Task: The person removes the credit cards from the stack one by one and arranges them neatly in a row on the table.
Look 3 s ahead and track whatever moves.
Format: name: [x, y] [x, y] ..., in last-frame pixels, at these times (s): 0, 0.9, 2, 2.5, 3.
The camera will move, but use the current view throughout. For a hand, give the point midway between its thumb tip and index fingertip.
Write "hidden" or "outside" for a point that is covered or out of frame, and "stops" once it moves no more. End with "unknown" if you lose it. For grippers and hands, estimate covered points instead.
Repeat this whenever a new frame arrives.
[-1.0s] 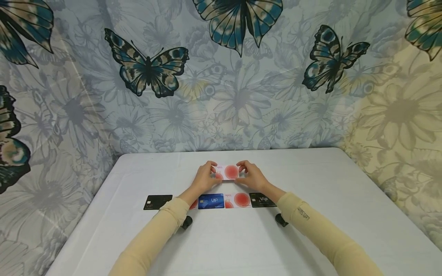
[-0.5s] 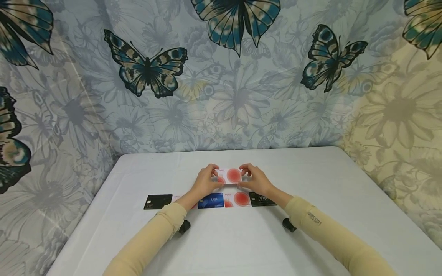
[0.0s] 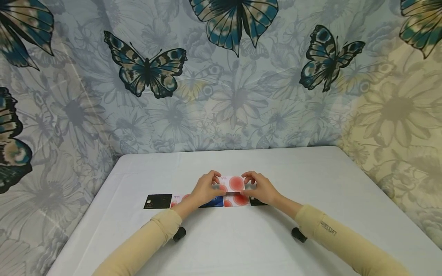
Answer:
white card with red circles: [232, 184] [236, 196] [265, 200] [281, 199] [287, 195]
left hand: [229, 185] [232, 199] [262, 204] [278, 201] [284, 199]
right hand: [247, 185] [251, 197] [281, 201] [298, 199] [304, 197]

